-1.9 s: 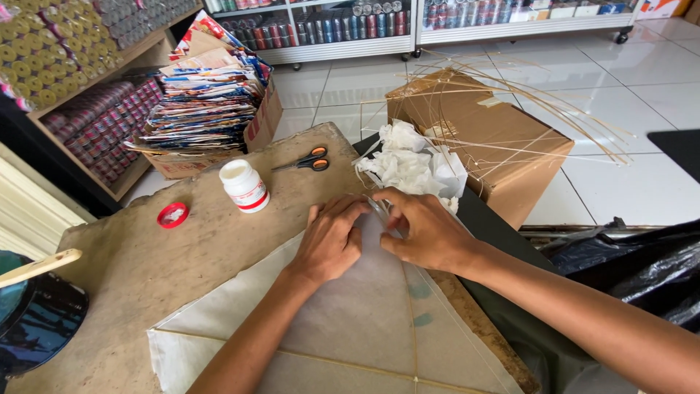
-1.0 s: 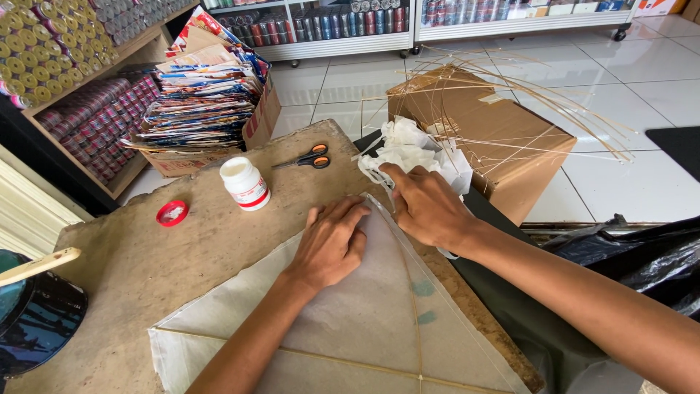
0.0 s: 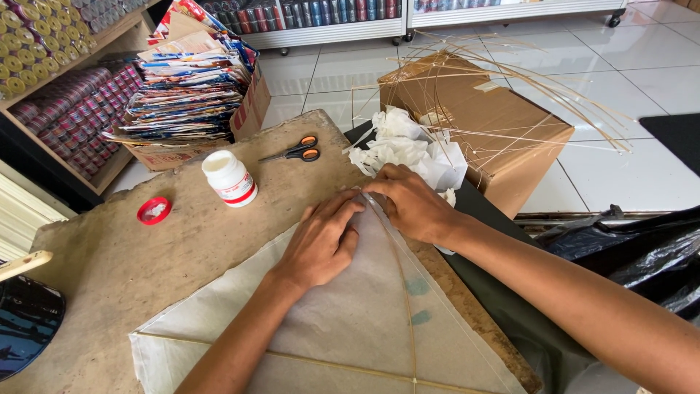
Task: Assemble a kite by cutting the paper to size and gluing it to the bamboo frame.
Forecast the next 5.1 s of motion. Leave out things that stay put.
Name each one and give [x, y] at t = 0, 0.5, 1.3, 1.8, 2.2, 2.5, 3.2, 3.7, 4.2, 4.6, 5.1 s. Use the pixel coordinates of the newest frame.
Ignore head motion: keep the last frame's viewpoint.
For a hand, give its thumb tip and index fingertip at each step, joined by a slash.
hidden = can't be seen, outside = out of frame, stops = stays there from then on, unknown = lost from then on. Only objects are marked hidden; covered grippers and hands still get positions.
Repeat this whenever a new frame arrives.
right hand: [390, 200]/[364, 195] [390, 205]/[364, 197] [391, 205]/[362, 200] [392, 212]/[376, 218] [397, 220]/[385, 231] [405, 215]/[390, 228] [392, 211]/[369, 202] [380, 216]/[372, 208] [376, 222]/[368, 203] [379, 220]/[367, 199] [399, 223]/[372, 205]

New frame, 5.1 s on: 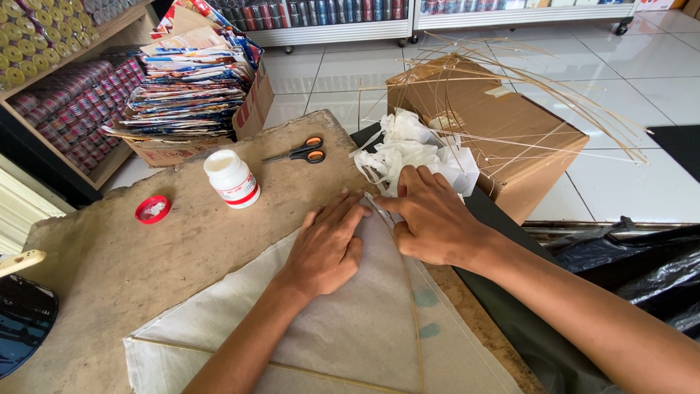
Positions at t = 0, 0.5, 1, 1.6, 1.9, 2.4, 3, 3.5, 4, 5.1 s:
left hand: [350, 241]/[370, 220] [350, 240]/[370, 220] [350, 240]/[369, 220] [350, 240]/[370, 220] [351, 240]/[370, 220] [353, 239]/[370, 220] [353, 239]/[371, 218] [350, 240]/[378, 221] [347, 241]/[379, 227] [348, 243]/[380, 230]
right hand: [408, 229]/[379, 209] [413, 228]/[387, 216] [413, 228]/[385, 215] [408, 225]/[378, 208] [404, 225]/[380, 209] [397, 221]/[378, 208] [412, 214]/[376, 182] [426, 219]/[385, 213] [430, 243]/[400, 239] [418, 232]/[394, 232]

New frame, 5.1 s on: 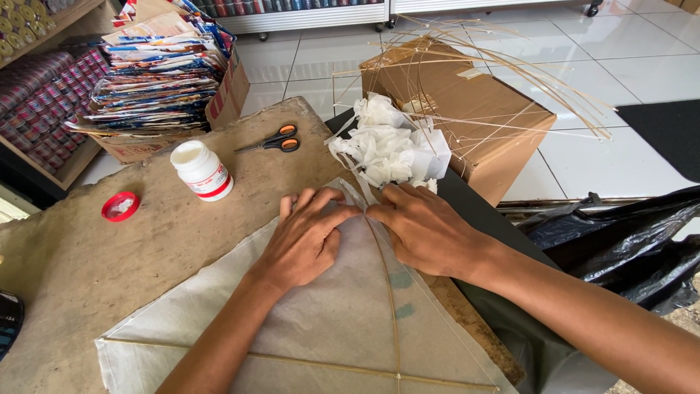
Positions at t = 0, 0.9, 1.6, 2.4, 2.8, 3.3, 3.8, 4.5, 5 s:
white glue jar with red label: [202, 171] [202, 171] [202, 171] [202, 171] [202, 171] [202, 171] [206, 172] [278, 185] [289, 186]
left hand: [325, 233]/[358, 219] [328, 232]/[355, 221] [326, 233]/[355, 221] [326, 234]/[347, 226] [329, 238]/[349, 227] [289, 201]/[294, 184] [225, 190]/[164, 161] [289, 206]/[271, 165] [292, 208]/[282, 166]
right hand: [394, 219]/[371, 220] [392, 225]/[368, 215] [406, 213]/[390, 202] [395, 168]/[384, 157] [351, 133]/[332, 114] [336, 126]/[325, 103] [235, 189]/[215, 160] [304, 205]/[292, 177] [304, 208]/[297, 198]

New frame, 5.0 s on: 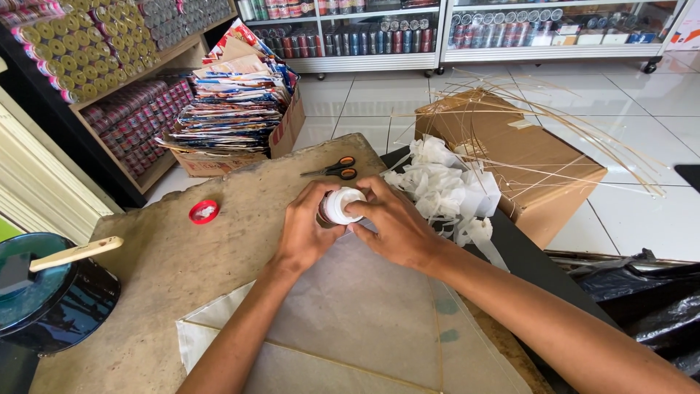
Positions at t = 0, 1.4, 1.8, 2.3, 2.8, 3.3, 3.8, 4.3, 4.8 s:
white glue jar with red label: [341, 207] [328, 194] stops
left hand: [343, 227]/[340, 189] [341, 213]/[315, 177] [385, 233]/[397, 226] [419, 271]/[417, 253] [425, 277]/[421, 253] [431, 283]/[424, 259] [433, 285]/[425, 261] [431, 281]/[427, 263] [425, 288]/[428, 264]
right hand: [353, 228]/[349, 218] [387, 237]/[377, 205] [434, 270]/[423, 237] [440, 279]/[432, 248] [439, 280]/[431, 249] [442, 279]/[433, 248] [444, 278]/[433, 246] [445, 279]/[431, 237] [443, 279]/[430, 232]

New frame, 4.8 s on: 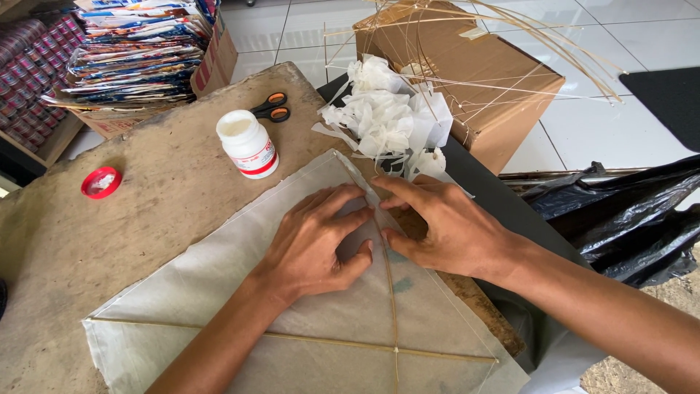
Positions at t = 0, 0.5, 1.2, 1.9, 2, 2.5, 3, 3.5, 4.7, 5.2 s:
left hand: [372, 243]/[374, 215] [368, 245]/[375, 213] [359, 249]/[375, 219] [355, 249]/[378, 219] [355, 248]/[377, 219] [353, 249]/[377, 218] [352, 250]/[378, 218] [350, 249]/[377, 219] [338, 247]/[365, 198] [337, 246]/[368, 204]
right hand: [390, 231]/[372, 180] [391, 234]/[369, 182] [395, 215]/[376, 198] [392, 219]/[377, 204] [393, 220]/[378, 205] [393, 220]/[379, 206] [393, 221]/[378, 205] [394, 225]/[382, 222] [409, 237]/[378, 205] [410, 251]/[383, 224]

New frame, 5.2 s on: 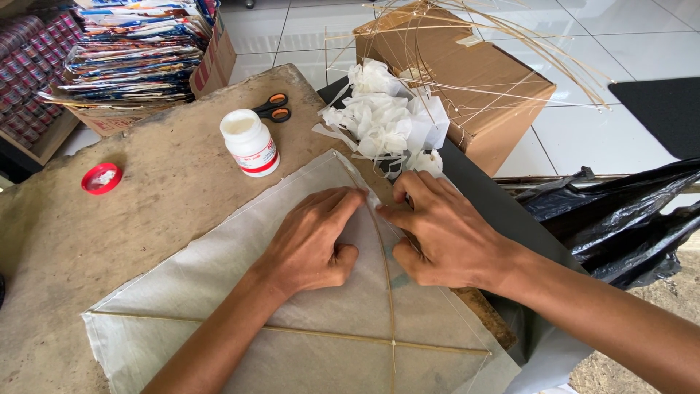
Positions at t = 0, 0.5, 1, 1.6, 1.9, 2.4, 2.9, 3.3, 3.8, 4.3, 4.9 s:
left hand: [338, 241]/[368, 200] [340, 240]/[372, 201] [339, 241]/[370, 202] [337, 241]/[366, 199] [340, 244]/[365, 199] [340, 245]/[364, 200] [338, 242]/[364, 199] [340, 241]/[364, 199] [337, 243]/[366, 199] [338, 244]/[361, 194] [339, 247]/[356, 189]
right hand: [410, 246]/[383, 220] [425, 260]/[404, 243] [439, 252]/[412, 243] [409, 234]/[379, 208] [403, 227]/[377, 206] [413, 233]/[384, 206] [413, 249]/[393, 231] [425, 261]/[409, 247] [443, 251]/[421, 247] [415, 226]/[391, 204] [394, 240]/[373, 200]

